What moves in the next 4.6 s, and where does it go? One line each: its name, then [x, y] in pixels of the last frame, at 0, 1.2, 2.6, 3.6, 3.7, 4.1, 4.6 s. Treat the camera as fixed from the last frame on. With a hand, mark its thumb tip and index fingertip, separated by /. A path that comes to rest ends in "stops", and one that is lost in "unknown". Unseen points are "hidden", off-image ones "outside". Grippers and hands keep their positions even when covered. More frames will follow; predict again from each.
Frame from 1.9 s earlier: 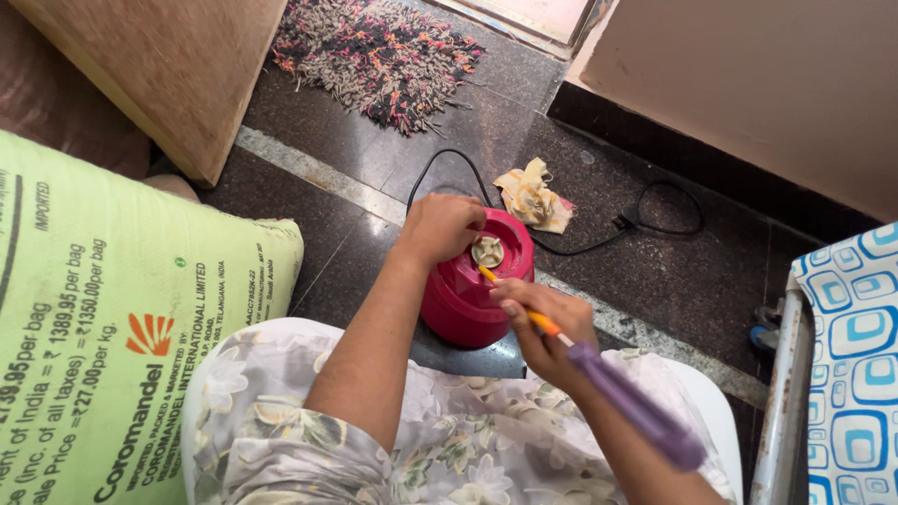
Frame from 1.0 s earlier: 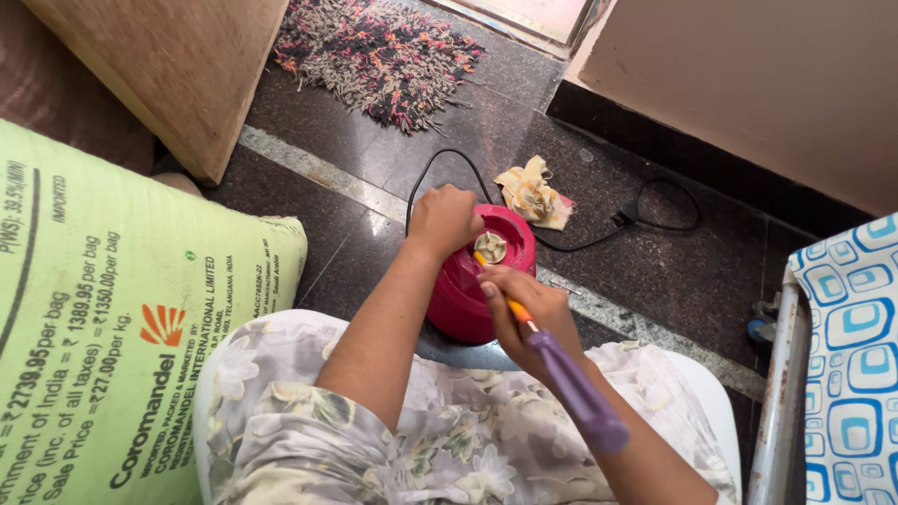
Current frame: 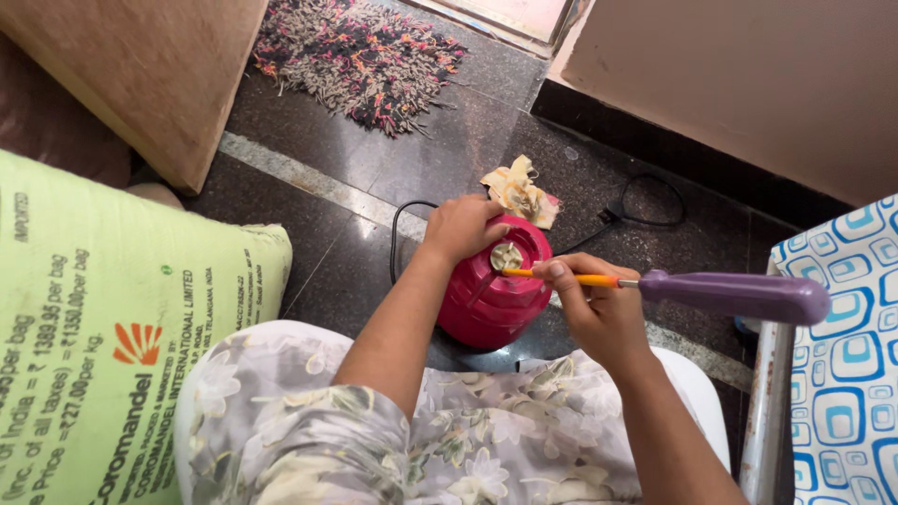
red mixer grinder base: [497, 285] [482, 262] stops
orange screwdriver with purple handle: [624, 283] [643, 290] [568, 328] [560, 318] [561, 321] [560, 318] [630, 297]
left hand: [507, 228]/[494, 217] [465, 219]/[450, 211] stops
right hand: [549, 264]/[538, 268] [569, 259]/[561, 255] [503, 285]/[504, 279] [499, 269]/[500, 267] [499, 271]/[500, 269] [504, 266]/[503, 268] [557, 255]/[543, 259]

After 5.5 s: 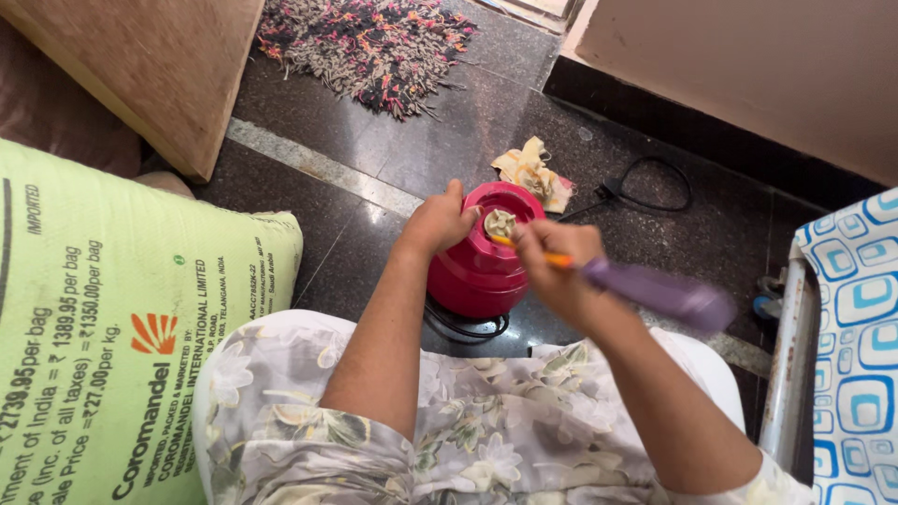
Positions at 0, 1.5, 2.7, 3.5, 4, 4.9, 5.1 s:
orange screwdriver with purple handle: [578, 265] [697, 267] [461, 261] [457, 261] [456, 250] stops
left hand: [476, 210]/[456, 199] [529, 185]/[528, 219] [446, 176]/[453, 183] [458, 179]/[457, 186] [469, 196]/[461, 187] stops
right hand: [515, 231]/[514, 253] [653, 203]/[608, 210] [555, 262]/[559, 262] [518, 224]/[524, 221] [521, 236]/[523, 228] [518, 239]/[514, 232] [516, 243]/[517, 234]

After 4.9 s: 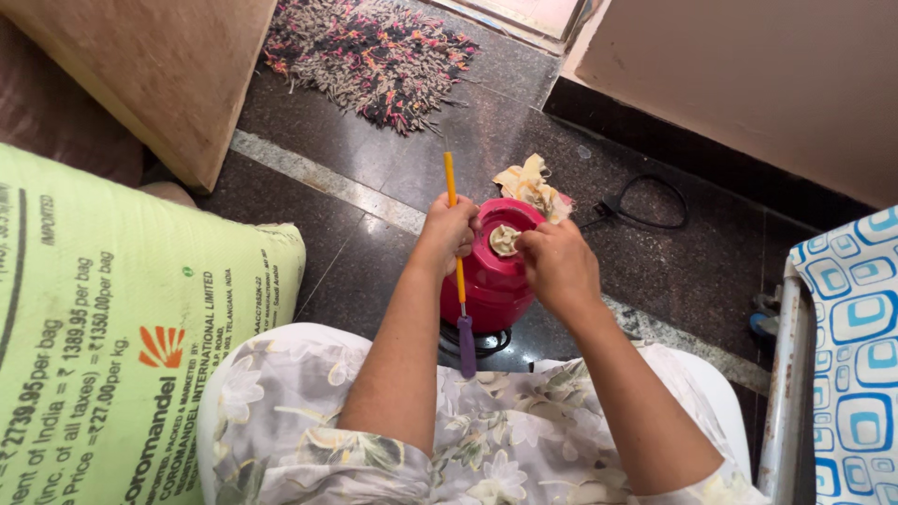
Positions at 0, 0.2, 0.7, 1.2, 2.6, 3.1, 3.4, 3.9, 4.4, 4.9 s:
small thin white stick: hidden hidden hidden hidden hidden [496, 224] [518, 241] [509, 242] [500, 243] hidden
right hand: [523, 256]/[519, 250] [521, 260]/[522, 251] [504, 258]/[507, 253] [518, 257]/[521, 254] [499, 250]/[504, 250] [505, 228]/[510, 226] [523, 254]/[529, 253] [506, 258]/[509, 256] [504, 254]/[499, 254] [501, 262]/[495, 247]

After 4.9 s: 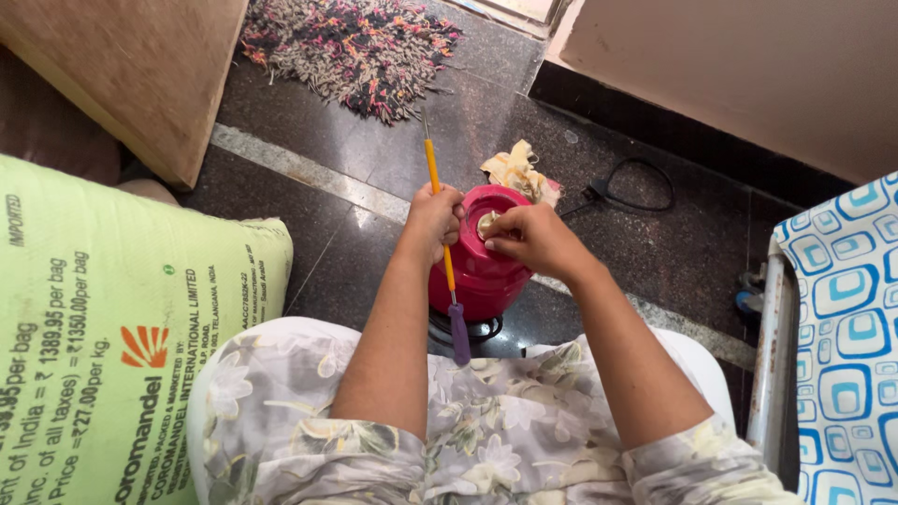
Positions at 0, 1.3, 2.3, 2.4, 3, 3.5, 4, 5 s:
orange screwdriver with purple handle: [446, 248] [447, 248] [434, 226] [437, 228] [431, 230] [428, 235] [442, 226] [449, 235]
left hand: [460, 194]/[453, 193] [461, 199]/[456, 197] [472, 206]/[459, 202] [474, 202]/[460, 196] [470, 202]/[465, 184] [469, 216]/[456, 205] [470, 212]/[466, 203] [479, 217]/[464, 193]
right hand: [491, 247]/[485, 232] [494, 217]/[493, 211] [493, 231]/[498, 221] [499, 226]/[508, 223] [500, 227]/[500, 232] [514, 225]/[514, 219] [511, 226]/[511, 223] [519, 212]/[519, 205]

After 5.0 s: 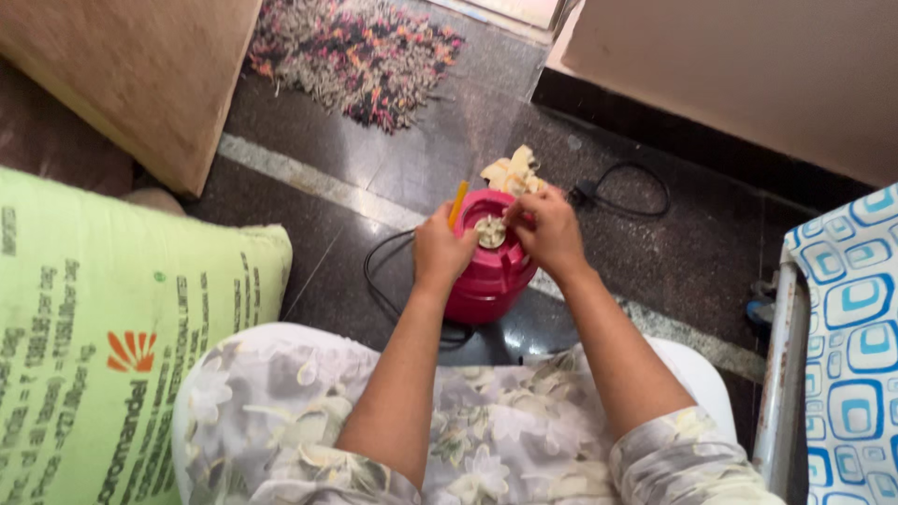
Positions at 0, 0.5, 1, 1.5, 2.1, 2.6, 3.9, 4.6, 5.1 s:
red mixer grinder base: [487, 260] [483, 268] [478, 271] [480, 271] [477, 271] [477, 270] [474, 274] stops
orange screwdriver with purple handle: [443, 245] [442, 224] [439, 222] [440, 221] [440, 222] [439, 222] stops
left hand: [473, 228]/[459, 203] [475, 224]/[481, 194] [474, 229]/[490, 198] [479, 228]/[493, 198] [478, 227]/[492, 197] [477, 226]/[489, 197] stops
right hand: [512, 222]/[512, 215] [522, 246]/[515, 240] [518, 250]/[511, 242] [516, 256]/[517, 247] [510, 261]/[516, 256] [503, 257]/[508, 255] [481, 254]/[461, 241] [484, 257]/[482, 256] [478, 259]/[477, 258]

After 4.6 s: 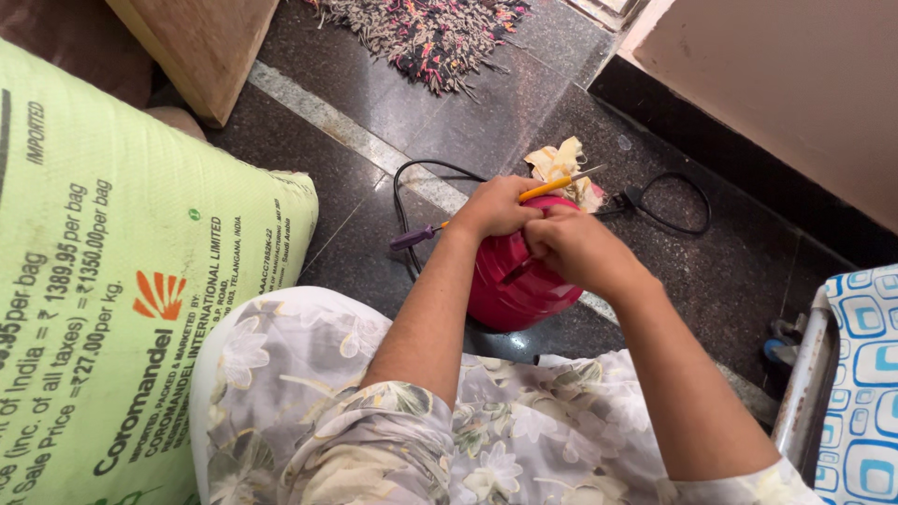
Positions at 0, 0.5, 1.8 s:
red mixer grinder base: [522, 269] [520, 269] [543, 229]
orange screwdriver with purple handle: [491, 209] [491, 209] [513, 198]
left hand: [541, 217]/[552, 191] [546, 217]/[551, 188] [547, 199]/[560, 178]
right hand: [547, 254]/[548, 253] [539, 255]/[540, 253] [611, 205]/[633, 201]

